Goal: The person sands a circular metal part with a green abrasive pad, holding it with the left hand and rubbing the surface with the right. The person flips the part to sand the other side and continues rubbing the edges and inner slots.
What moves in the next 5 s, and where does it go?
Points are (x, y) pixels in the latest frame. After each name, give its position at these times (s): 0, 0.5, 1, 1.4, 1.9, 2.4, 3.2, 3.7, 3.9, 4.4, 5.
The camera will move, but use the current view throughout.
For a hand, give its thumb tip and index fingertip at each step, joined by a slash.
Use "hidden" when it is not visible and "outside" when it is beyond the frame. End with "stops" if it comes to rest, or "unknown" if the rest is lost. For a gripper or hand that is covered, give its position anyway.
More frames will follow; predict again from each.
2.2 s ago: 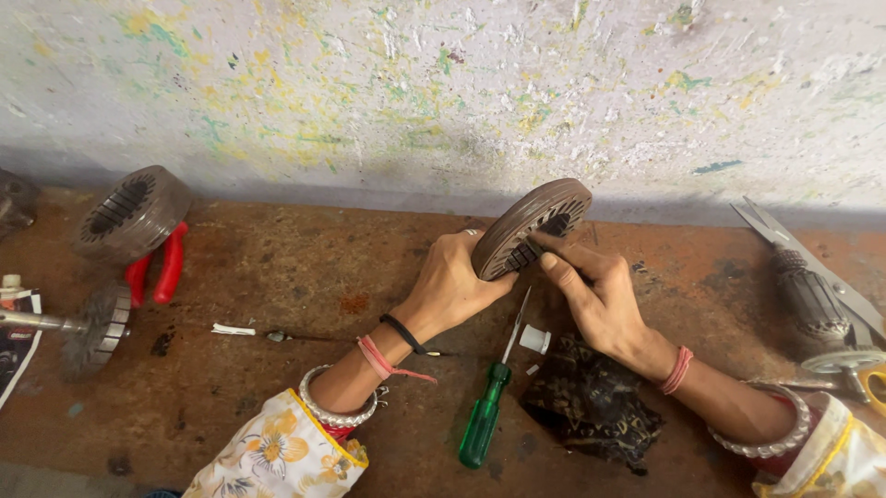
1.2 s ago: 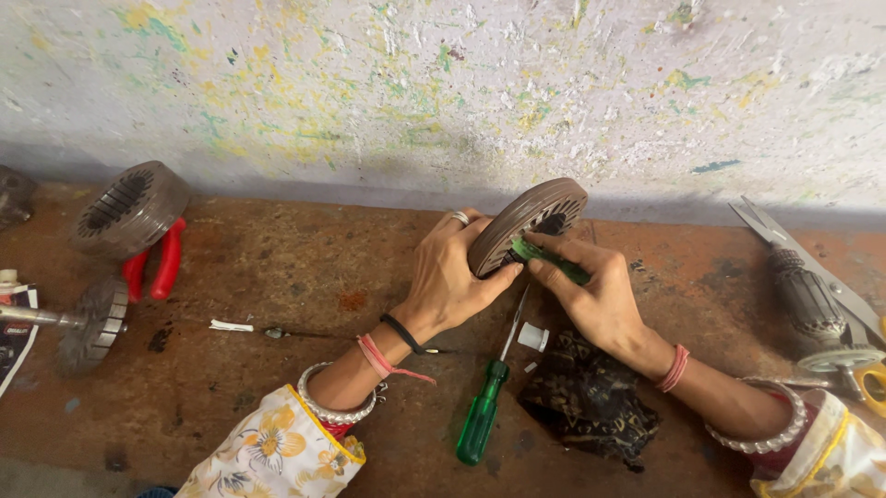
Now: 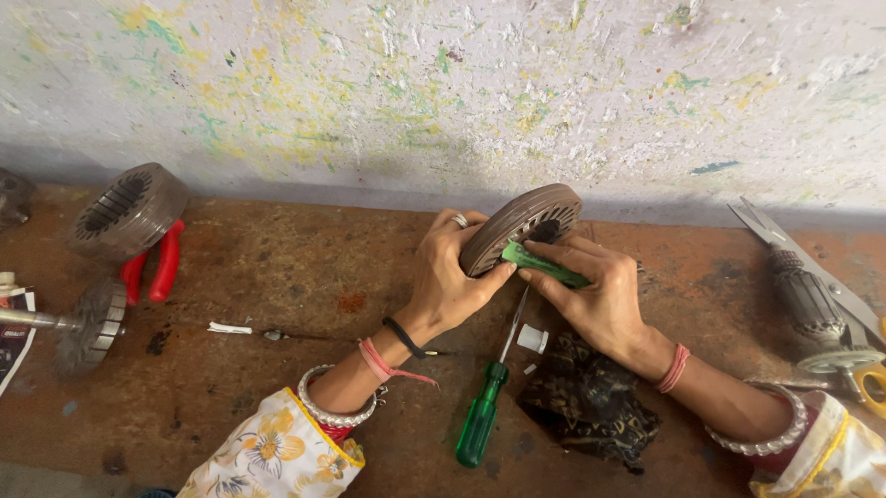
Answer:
slotted metal stator ring: (521, 231) (519, 229) (522, 233) (526, 231) (534, 225) (539, 221) (536, 226) stops
green abrasive pad: (545, 266) (547, 263) (570, 259) (551, 253) (541, 242) (528, 249) hidden hidden hidden hidden hidden
left hand: (510, 267)/(503, 248) (515, 266)/(507, 243) (502, 273)/(488, 220) (509, 278)/(499, 226) (508, 269)/(495, 259) (512, 265)/(499, 250) (516, 272)/(502, 258) (514, 271)/(503, 258) (515, 271)/(497, 261) stops
right hand: (528, 274)/(532, 244) (528, 279)/(533, 238) (545, 254)/(543, 227) (540, 259)/(540, 226) (548, 252)/(546, 227) (540, 262)/(535, 237) (543, 264)/(536, 241) (535, 273)/(526, 248) (539, 270)/(526, 241) (535, 272)/(523, 247) (532, 270)/(523, 252)

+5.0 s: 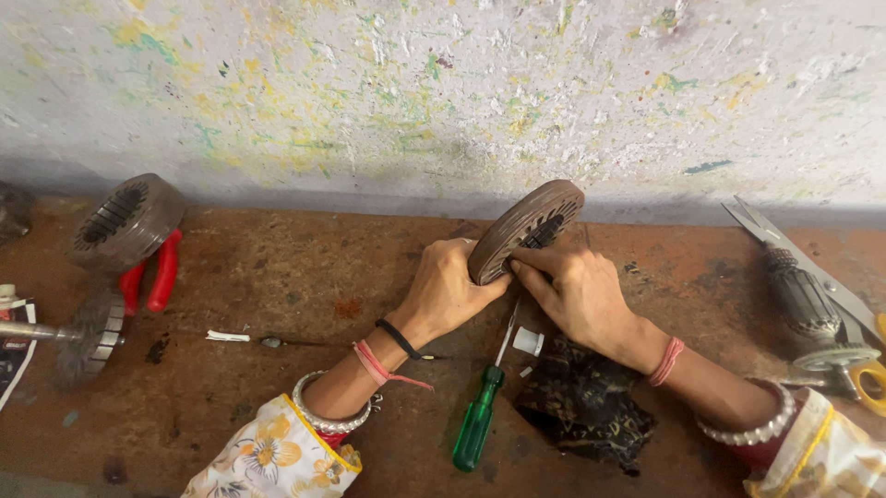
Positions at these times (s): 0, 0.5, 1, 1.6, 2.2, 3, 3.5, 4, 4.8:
green abrasive pad: hidden hidden (510, 263) (530, 259) (549, 255) (528, 250) (516, 247) (524, 255) (539, 269)
left hand: (507, 272)/(489, 270) (507, 271)/(493, 266) (504, 273)/(491, 267) (506, 272)/(489, 267) (499, 268)/(490, 250) (505, 281)/(492, 272) stops
right hand: (526, 274)/(517, 256) (523, 271)/(516, 254) (529, 278)/(518, 262) (522, 266)/(516, 249) (544, 255)/(533, 233) (527, 287)/(517, 266) (530, 276)/(523, 249) (523, 278)/(512, 251) (540, 271)/(527, 249)

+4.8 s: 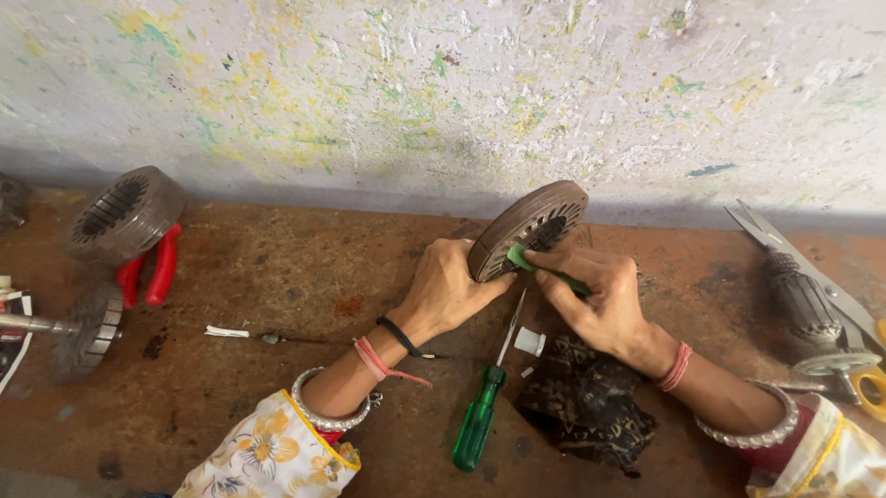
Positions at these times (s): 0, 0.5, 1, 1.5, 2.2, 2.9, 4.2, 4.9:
slotted metal stator ring: (527, 231) (538, 231) (497, 237) (496, 261) (498, 267) stops
green abrasive pad: (543, 268) (570, 272) (581, 204) (571, 223) (562, 232) (528, 237) (527, 237) (530, 271)
left hand: (509, 276)/(492, 271) (521, 267)/(501, 255) (476, 224)/(452, 261) (473, 238)/(422, 271) (514, 304)/(490, 209) (521, 326)/(504, 218) stops
right hand: (544, 270)/(532, 248) (577, 274)/(565, 259) (601, 217)/(591, 200) (576, 228)/(570, 203) (569, 234)/(570, 215) (546, 255)/(536, 231) (551, 252)/(538, 236) (551, 282)/(536, 267)

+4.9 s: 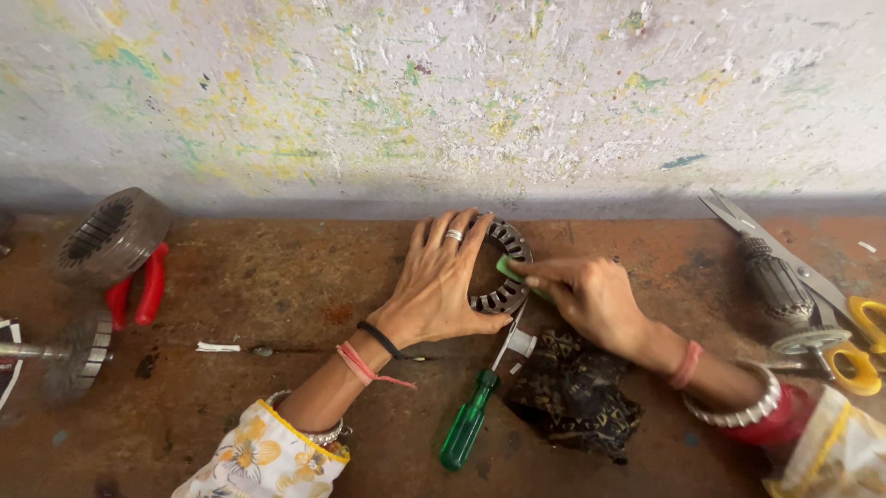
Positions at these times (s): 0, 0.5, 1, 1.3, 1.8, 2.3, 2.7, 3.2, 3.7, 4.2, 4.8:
green abrasive pad: (511, 268) (559, 222) (545, 250) (538, 255) (548, 249) (546, 255) (548, 255) (542, 255) (559, 248) (556, 252) (550, 266)
left hand: (503, 321)/(481, 214) (506, 322)/(487, 216) (515, 317)/(485, 214) (516, 320)/(483, 217) (515, 319)/(484, 219) (516, 320)/(485, 220) (515, 320)/(486, 220) (513, 319)/(494, 218) (503, 278)/(466, 198) (457, 254)/(444, 223) (503, 284)/(478, 219)
right hand: (532, 279)/(517, 265) (562, 219)/(563, 197) (537, 235)/(535, 220) (530, 240)/(533, 229) (538, 234)/(532, 222) (534, 234)/(534, 237) (534, 233)/(533, 227) (531, 229)/(530, 221) (547, 223)/(534, 232) (539, 236)/(533, 230) (533, 247)/(529, 243)

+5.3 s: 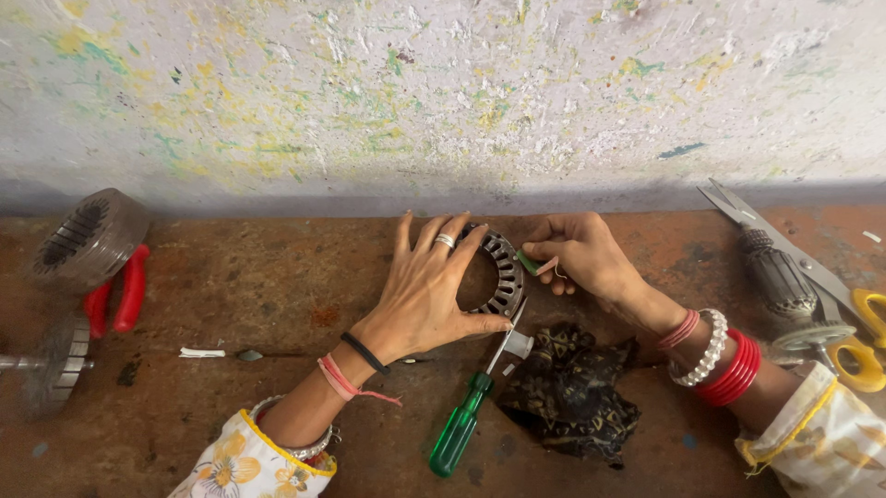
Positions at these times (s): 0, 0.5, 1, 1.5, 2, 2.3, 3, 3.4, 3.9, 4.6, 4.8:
slotted metal stator ring: (472, 277) (472, 276) (470, 276) (471, 274) (466, 273) (467, 276) (462, 273) (457, 259) (462, 272) (469, 274) (470, 274)
green abrasive pad: (536, 264) (537, 264) (534, 265) (536, 276) (535, 279) (538, 283) (555, 277) (550, 274) (543, 271) stops
left hand: (508, 329)/(476, 227) (508, 336)/(480, 224) (508, 336)/(480, 225) (505, 324)/(477, 221) (504, 320)/(473, 221) (504, 314)/(470, 221) (450, 243)/(433, 223) (412, 252)/(418, 193) (443, 234)/(430, 215) (504, 324)/(478, 216) (505, 322)/(480, 214)
right hand: (530, 245)/(530, 254) (530, 248)/(531, 257) (528, 247)/(530, 253) (528, 266)/(534, 274) (529, 259)/(534, 268) (529, 262)/(532, 269) (528, 261)/(524, 251) (531, 259)/(525, 243) (533, 263)/(521, 245) (528, 253)/(533, 260) (526, 253)/(536, 260)

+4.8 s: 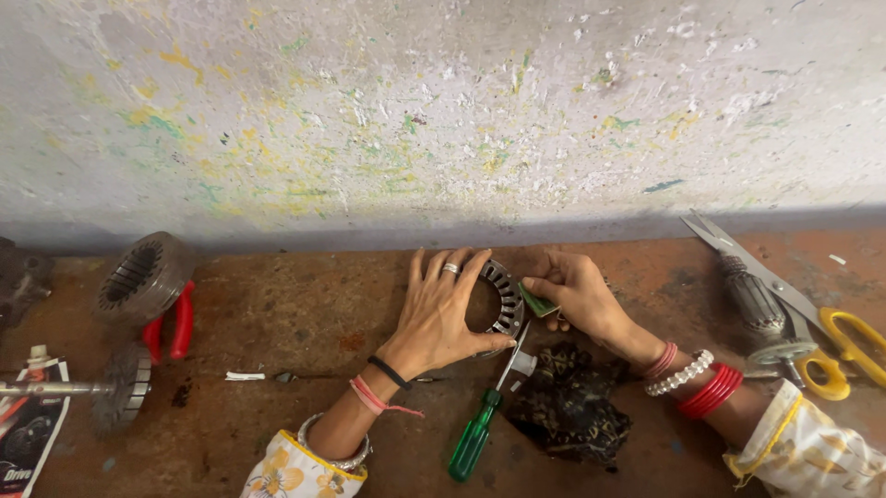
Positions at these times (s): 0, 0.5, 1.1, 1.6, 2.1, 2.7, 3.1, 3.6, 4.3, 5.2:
green abrasive pad: (537, 300) (533, 300) (535, 292) (514, 270) (540, 300) (535, 301) (534, 300) (533, 298) (545, 302) (533, 295)
left hand: (508, 345)/(483, 249) (508, 346)/(478, 244) (510, 347)/(479, 245) (511, 352)/(479, 240) (509, 350)/(479, 245) (499, 362)/(484, 248) (506, 356)/(487, 249) (507, 355)/(486, 251) (508, 345)/(483, 253) (500, 310)/(496, 306)
right hand: (526, 282)/(535, 288) (521, 280)/(527, 280) (520, 273)/(525, 276) (496, 254)/(502, 254) (522, 283)/(528, 285) (526, 282)/(527, 280) (520, 269)/(524, 273) (522, 279)/(526, 279) (535, 281)/(533, 281) (552, 284)/(544, 265)

